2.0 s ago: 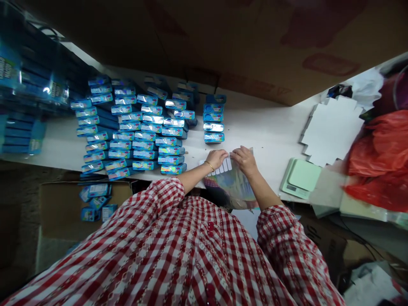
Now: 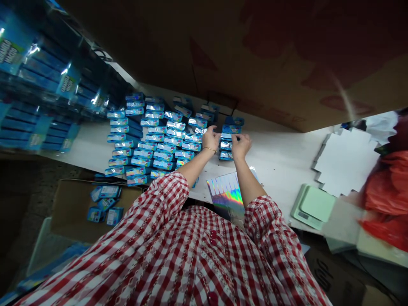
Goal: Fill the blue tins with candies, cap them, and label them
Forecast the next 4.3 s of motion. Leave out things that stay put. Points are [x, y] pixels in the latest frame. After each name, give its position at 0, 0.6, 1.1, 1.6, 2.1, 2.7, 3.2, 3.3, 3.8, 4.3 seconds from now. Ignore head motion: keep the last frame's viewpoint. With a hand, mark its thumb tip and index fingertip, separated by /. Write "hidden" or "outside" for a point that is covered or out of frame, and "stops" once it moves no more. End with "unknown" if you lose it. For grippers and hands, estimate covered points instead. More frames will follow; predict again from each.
holographic sticker sheet: [229, 194] [229, 194] [242, 198] [242, 198] [241, 196] [241, 196] [241, 196] [241, 196] [249, 193] [245, 197]
holographic label strip: hidden hidden hidden [243, 171] [246, 161] [228, 128] [228, 128] stops
left hand: [220, 134]/[218, 127] [217, 147]/[222, 144] [238, 178]/[236, 174] [237, 170]/[237, 172] [236, 158]/[236, 158] [220, 127]/[219, 121] [220, 129]/[220, 124] [220, 130]/[223, 128] [242, 176]/[240, 172] [239, 171]/[237, 173]
right hand: [235, 133]/[233, 136] [237, 143]/[231, 137] [248, 172]/[244, 168] [245, 177]/[243, 176] [254, 162]/[254, 164] [236, 127]/[235, 129] [238, 127]/[237, 125] [237, 130]/[232, 126] [256, 165]/[251, 162] [246, 176]/[241, 173]

